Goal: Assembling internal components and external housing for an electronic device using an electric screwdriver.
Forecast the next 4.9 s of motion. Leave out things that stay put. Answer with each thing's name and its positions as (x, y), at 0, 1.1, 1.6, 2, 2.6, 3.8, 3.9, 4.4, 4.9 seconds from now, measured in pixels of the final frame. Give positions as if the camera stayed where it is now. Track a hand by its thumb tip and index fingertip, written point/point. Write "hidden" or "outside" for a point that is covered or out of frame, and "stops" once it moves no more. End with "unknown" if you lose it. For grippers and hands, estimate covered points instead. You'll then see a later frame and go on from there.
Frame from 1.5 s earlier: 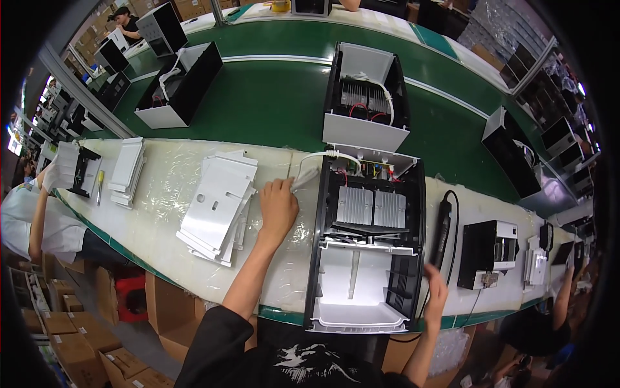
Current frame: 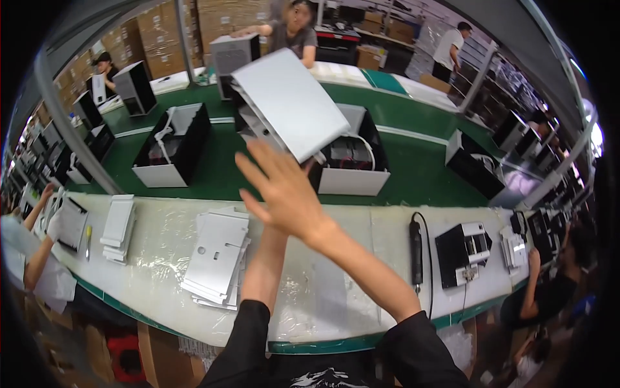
black and white device housing: (289, 109) (279, 117) stops
left hand: (268, 151)/(279, 147) (269, 150)/(274, 144) (310, 255)/(315, 246) (315, 256)/(318, 247) (308, 255)/(311, 244) (311, 258)/(316, 247) stops

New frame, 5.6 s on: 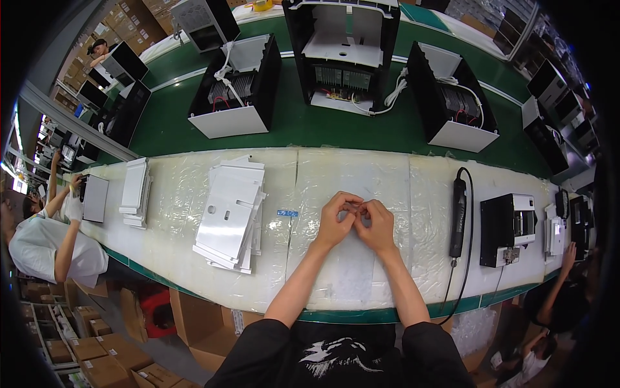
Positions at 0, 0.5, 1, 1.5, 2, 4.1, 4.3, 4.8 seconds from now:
left hand: (352, 213)/(359, 200) (351, 213)/(358, 201) (347, 212)/(354, 201) (342, 211)/(350, 200) (342, 211)/(349, 200) (340, 213)/(346, 202) stops
right hand: (358, 214)/(362, 211) (358, 214)/(362, 212) (356, 215)/(360, 213) (355, 214)/(359, 211) (348, 215)/(353, 211) stops

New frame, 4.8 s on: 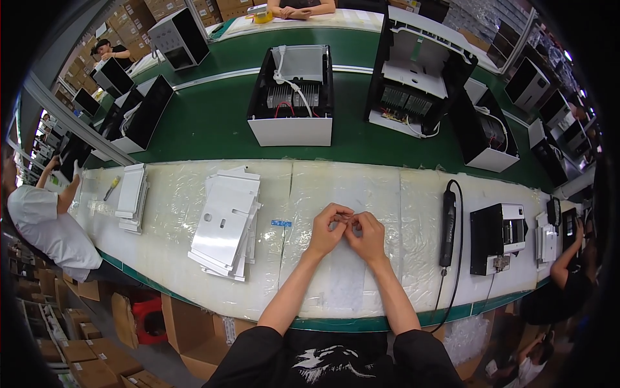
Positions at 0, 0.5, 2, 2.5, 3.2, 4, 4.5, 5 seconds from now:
black and white device housing: (293, 97) (293, 97) (309, 101) (318, 181) (324, 217) stops
bundled white power cord: (281, 78) (281, 78) (281, 78) (281, 78) (293, 202) (432, 285) (380, 291) (387, 300)
left hand: (343, 222)/(349, 212) (340, 222)/(346, 213) (277, 118)/(275, 122) (277, 231)/(269, 223) (264, 278)/(263, 251) (355, 290)/(364, 277) (365, 284)/(374, 272) (355, 293)/(355, 287)
right hand: (350, 225)/(354, 222) (347, 225)/(350, 223) (330, 216)/(333, 217) (393, 231)/(388, 209) (292, 186)/(303, 172) (469, 277)/(485, 263) (385, 313)/(398, 305) (376, 292)/(390, 304)

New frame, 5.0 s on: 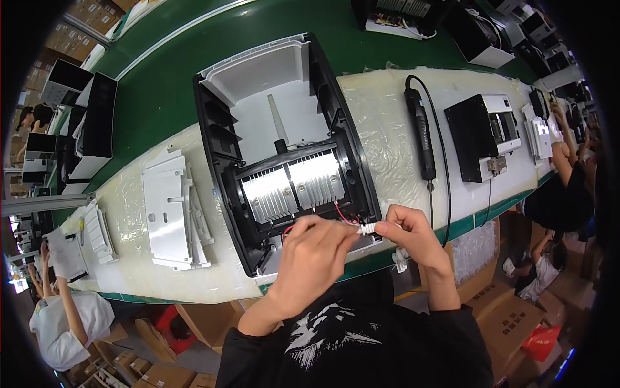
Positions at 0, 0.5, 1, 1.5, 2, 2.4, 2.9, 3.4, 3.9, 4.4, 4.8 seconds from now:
white plastic divider panel: (168, 210) (168, 210) (168, 210) (168, 210) (171, 207) (268, 175) (279, 114) (278, 120) (274, 119) (276, 137) (289, 134)
left hand: (353, 238)/(351, 231) (355, 243)/(358, 235) (354, 245)/(360, 235) (298, 241)/(303, 234) (195, 223)/(148, 207) (264, 229)/(251, 169) (207, 143)/(206, 126) (211, 149)/(211, 141) (205, 150)/(204, 144) (226, 151)/(218, 122) (267, 142)/(271, 135)
right hand: (376, 226)/(395, 236) (383, 237)/(402, 239) (386, 240)/(404, 238) (386, 217)/(388, 218) (392, 180)/(392, 189) (357, 213)/(343, 145) (331, 120)/(333, 92) (327, 131)/(327, 97) (324, 124)/(322, 86) (325, 123)/(345, 72) (402, 95)/(417, 81)

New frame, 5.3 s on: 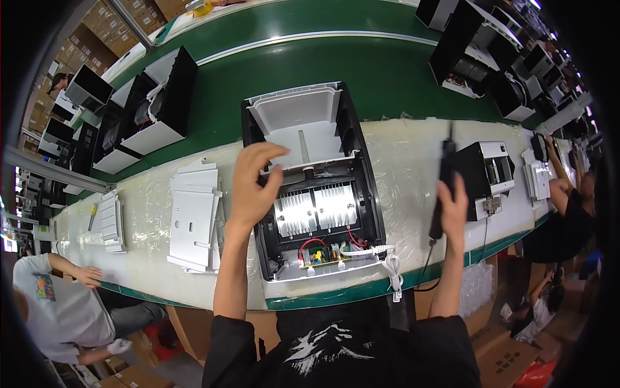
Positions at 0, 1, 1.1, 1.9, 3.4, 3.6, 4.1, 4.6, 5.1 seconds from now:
black electric screwdriver: (444, 189) (556, 254) (557, 251) (564, 197) (449, 327) (451, 325) (451, 310) (451, 311) (456, 304)
left hand: (279, 174)/(283, 149) (257, 227)/(244, 178) (257, 227)/(244, 178) (269, 223)/(252, 174) stops
right hand: (438, 184)/(454, 166) (568, 263)/(558, 232) (569, 260)/(558, 229) (589, 191)/(567, 165) (410, 375)/(485, 293) (415, 373)/(483, 298) (462, 321)/(412, 283) (411, 358)/(473, 276) (423, 354)/(482, 257)

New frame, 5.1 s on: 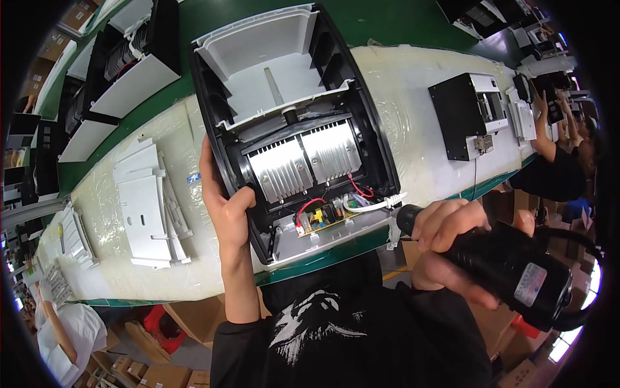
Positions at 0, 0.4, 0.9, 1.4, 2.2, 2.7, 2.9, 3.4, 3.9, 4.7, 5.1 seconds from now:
black and white device housing: (294, 138) (294, 133) (283, 132) (283, 133) (303, 138) (291, 144) (291, 144) (289, 144) (283, 141) (292, 139) (296, 138)
black electric screwdriver: (489, 262) (552, 285) (562, 219) (563, 154) (575, 292) (415, 372) (386, 361) (359, 340) (291, 344) (317, 341) (471, 311)
left hand: (247, 193)/(212, 134) (245, 196)/(210, 136) (235, 197)/(203, 141) (231, 198)/(200, 142) (263, 191)/(223, 134) (264, 186)/(223, 134) (265, 189)/(220, 135) (265, 192)/(223, 135) (273, 188)/(229, 138) unknown
right hand: (478, 331)/(532, 217) (558, 342)/(563, 300) (569, 254)/(563, 198) (583, 168)/(573, 128) unknown

